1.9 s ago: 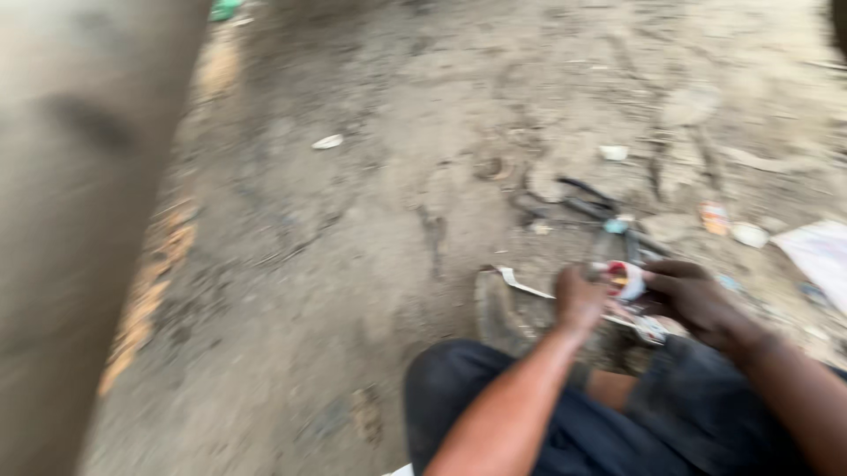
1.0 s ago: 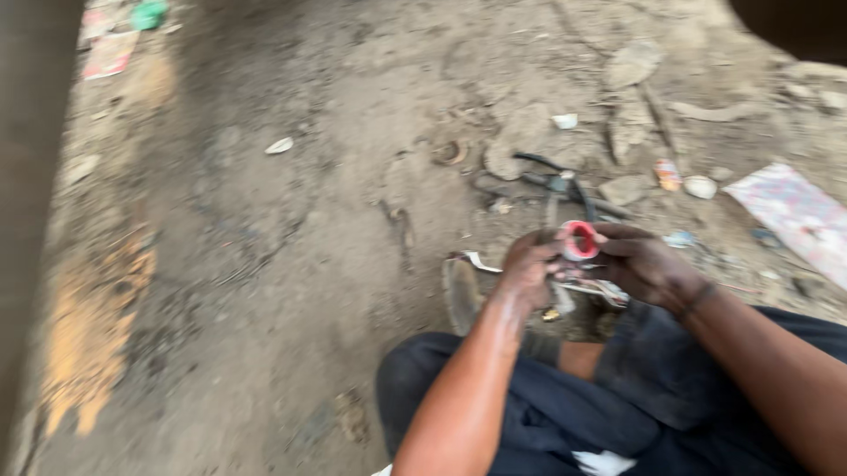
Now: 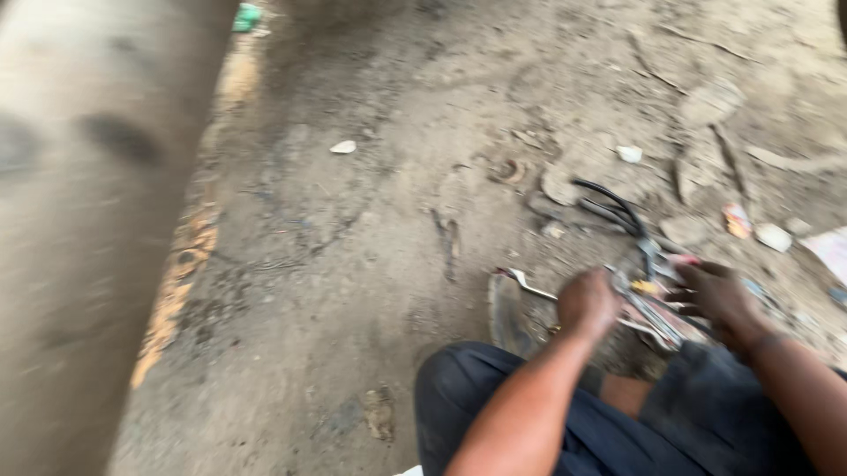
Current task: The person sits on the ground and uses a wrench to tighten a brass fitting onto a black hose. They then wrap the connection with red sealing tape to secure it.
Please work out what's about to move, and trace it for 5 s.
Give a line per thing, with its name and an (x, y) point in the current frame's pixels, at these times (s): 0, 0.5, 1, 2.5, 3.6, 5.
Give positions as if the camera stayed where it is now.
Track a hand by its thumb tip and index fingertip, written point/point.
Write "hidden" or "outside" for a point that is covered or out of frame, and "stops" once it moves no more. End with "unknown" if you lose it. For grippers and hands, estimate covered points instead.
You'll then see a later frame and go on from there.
red spool of white sealing tape: (683, 264) (599, 281) (610, 281) hidden (703, 293) (687, 294)
grey hose with metal end fittings: (618, 282) (571, 257) (582, 260) (595, 265) (630, 291) (629, 309)
left hand: (615, 292)/(600, 283) (593, 278)/(590, 277) (605, 285)/(603, 275) (594, 285)/(587, 289) (624, 300)/(639, 260) (653, 318)/(651, 283)
right hand: (676, 263)/(668, 267) (607, 313)/(602, 292) (611, 305)/(606, 289) (620, 297)/(614, 292) (685, 290)/(681, 279) (661, 306)/(667, 272)

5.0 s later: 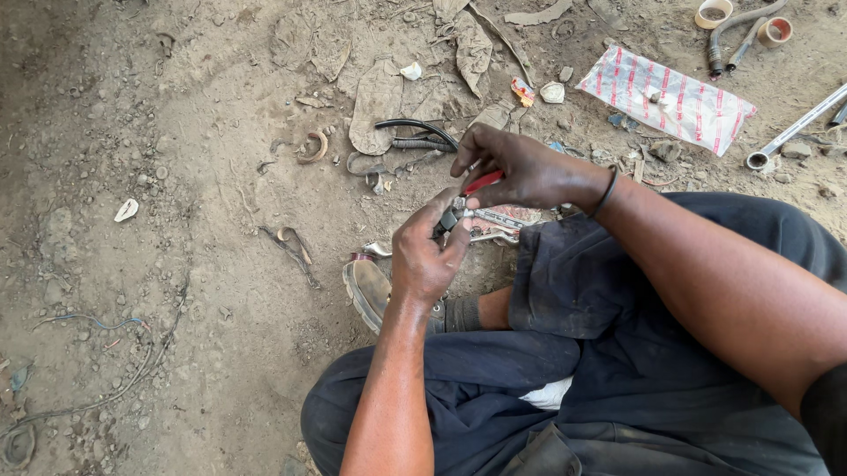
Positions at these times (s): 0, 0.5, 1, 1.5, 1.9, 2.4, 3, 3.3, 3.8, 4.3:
red spool of white sealing tape: (483, 182) (470, 185) (432, 180) (437, 189) (440, 215) (441, 238) (433, 231) (432, 199) (447, 165) (460, 198)
grey hose with metal end fittings: (447, 222) (449, 227) (410, 210) (436, 282) (431, 284) (428, 292) (427, 290) (431, 298) stops
left hand: (468, 219)/(453, 188) (471, 224)/(468, 215) (420, 205)/(424, 194) (419, 201)/(417, 181) (408, 201)/(413, 183) (417, 201)/(420, 192) (423, 207)/(427, 199) (438, 212)/(448, 211) (474, 220)/(481, 221) (459, 227)/(465, 209)
right hand: (467, 206)/(461, 170) (462, 206)/(451, 172) (449, 213)/(446, 188) (447, 221)/(447, 204) (453, 242)/(453, 227) (455, 268)/(439, 243) (457, 244)/(444, 239) (454, 212)/(442, 214) (454, 186)/(456, 186) (459, 199)/(460, 203)

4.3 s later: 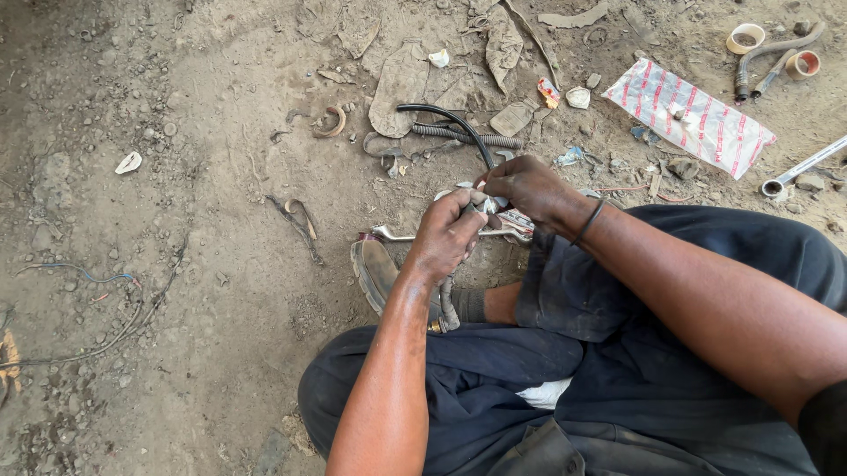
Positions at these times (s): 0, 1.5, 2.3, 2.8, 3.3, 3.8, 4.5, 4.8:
red spool of white sealing tape: (482, 186) (455, 181) (476, 190) (478, 210) (448, 193) (477, 156) (453, 218) (458, 211)
grey hose with metal end fittings: (446, 287) (440, 240) (455, 249) (431, 244) (419, 270) (465, 223) (416, 216) (431, 207)
left hand: (482, 214)/(488, 197) (449, 194)/(456, 191) (473, 199)/(478, 213) (432, 186)/(442, 179) (428, 194)/(435, 188) (482, 210)/(486, 210) (416, 191)/(419, 181) (428, 193)/(429, 182)
right hand: (482, 187)/(481, 192) (477, 201)/(463, 199) (480, 191)/(479, 195) (464, 190)/(470, 212) (466, 217)/(455, 211) (477, 179)/(483, 179) (456, 238)/(463, 241) (452, 229)/(468, 227)

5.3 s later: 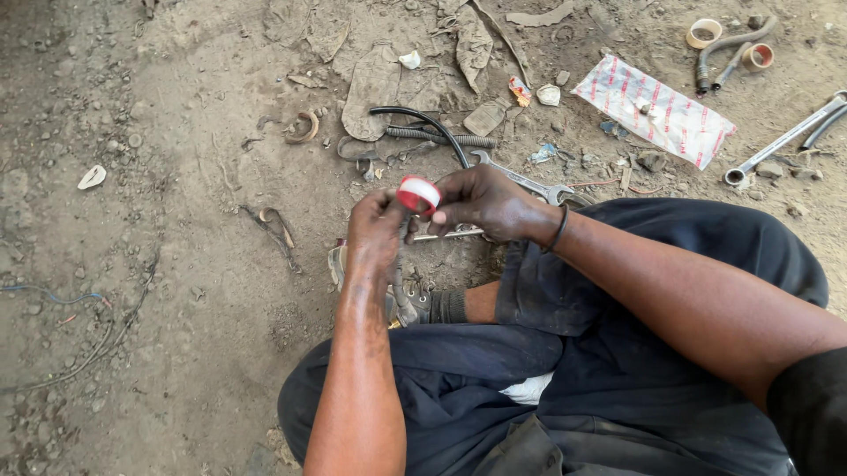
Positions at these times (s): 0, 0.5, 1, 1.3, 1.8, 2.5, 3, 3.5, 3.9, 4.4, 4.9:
red spool of white sealing tape: (418, 196) (442, 175) (434, 206) (427, 206) (423, 183) (435, 169) (441, 174) (452, 201) (430, 200) (424, 187) (440, 184)
grey hose with metal end fittings: (402, 235) (440, 222) (402, 217) (401, 207) (415, 211) (440, 211) (440, 210) (423, 201) (399, 198) (404, 203) (440, 213)
left hand: (405, 198)/(412, 197) (441, 207)/(444, 212) (405, 197)/(406, 189) (403, 200)/(401, 192) (423, 204)/(420, 198) (444, 214)/(441, 210) (444, 211)/(441, 204) (427, 203)/(427, 197) (399, 192)/(397, 184) (414, 202)/(412, 194) (443, 218)/(439, 206)
right hand: (437, 218)/(423, 208) (443, 194)/(454, 196) (436, 222)/(431, 223) (433, 217)/(441, 228) (444, 197)/(431, 195) (443, 188)/(446, 184) (447, 184)/(443, 181) (449, 187)/(440, 196) (433, 222)/(431, 221) (438, 209)/(425, 199) (443, 191)/(443, 195)

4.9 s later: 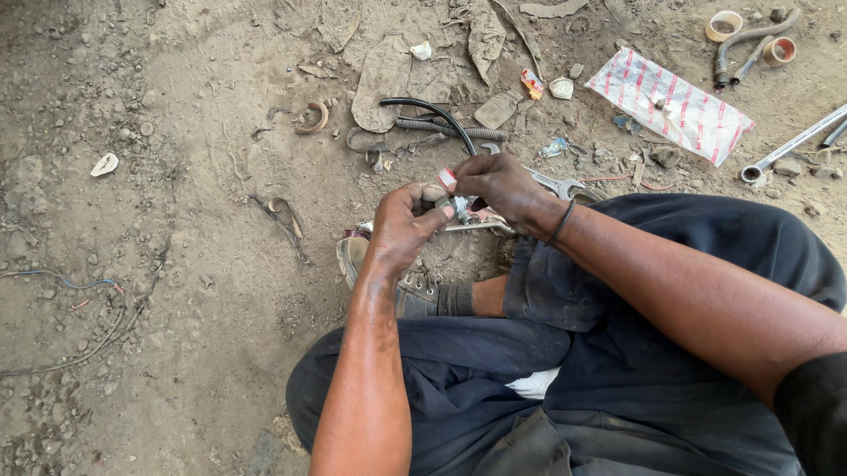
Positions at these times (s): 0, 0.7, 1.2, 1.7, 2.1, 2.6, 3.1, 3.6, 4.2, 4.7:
red spool of white sealing tape: (449, 177) (434, 194) (435, 174) (447, 171) (451, 196) (434, 177) (441, 166) (458, 173) (438, 190) (437, 178)
grey hose with metal end fittings: (447, 206) (405, 189) (416, 191) (445, 200) (421, 190) (411, 197) (440, 202) (453, 201) (405, 187) (403, 187)
left hand: (451, 212)/(447, 199) (407, 187)/(407, 172) (424, 191)/(416, 181) (450, 204)/(444, 194) (424, 192)/(420, 183) (425, 196)/(421, 191) (452, 211)/(445, 203) (460, 210)/(454, 196) (410, 186)/(404, 179) (415, 185)/(408, 180)
right hand: (451, 184)/(451, 188) (437, 217)/(445, 218) (446, 200)/(437, 189) (454, 180)/(452, 182) (448, 176)/(445, 199) (449, 190)/(443, 200) (458, 181)/(451, 179) (462, 179)/(463, 181) (443, 206)/(443, 206) (448, 204)/(435, 189)

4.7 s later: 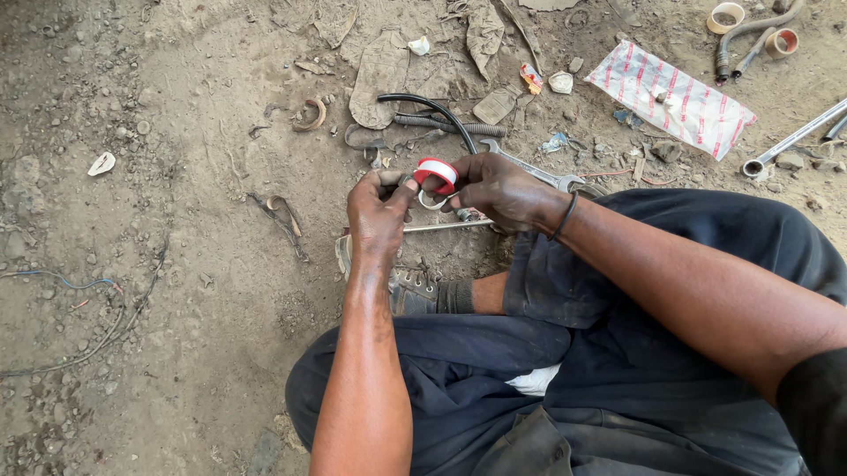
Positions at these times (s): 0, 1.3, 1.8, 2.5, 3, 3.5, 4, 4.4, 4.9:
red spool of white sealing tape: (435, 176) (436, 194) (447, 166) (461, 178) (445, 185) (440, 181) (445, 154) (456, 167) (436, 181)
grey hose with metal end fittings: (401, 185) (405, 184) (441, 198) (456, 203) (419, 187) (408, 181) (434, 190) (448, 195) (402, 180)
left hand: (414, 183)/(406, 178) (408, 183)/(402, 178) (449, 204)/(442, 198) (465, 211)/(460, 199) (425, 192)/(420, 184) (418, 184)/(407, 176) (438, 193)/(433, 186) (453, 198)/(446, 186) (407, 180)/(398, 171)
right hand: (447, 202)/(434, 186) (443, 214)/(434, 204) (455, 162)/(457, 180) (460, 161)/(450, 165) (457, 202)/(440, 196) (451, 188)/(440, 189) (454, 178)/(449, 179) (458, 168)/(458, 178) (448, 203)/(439, 196)

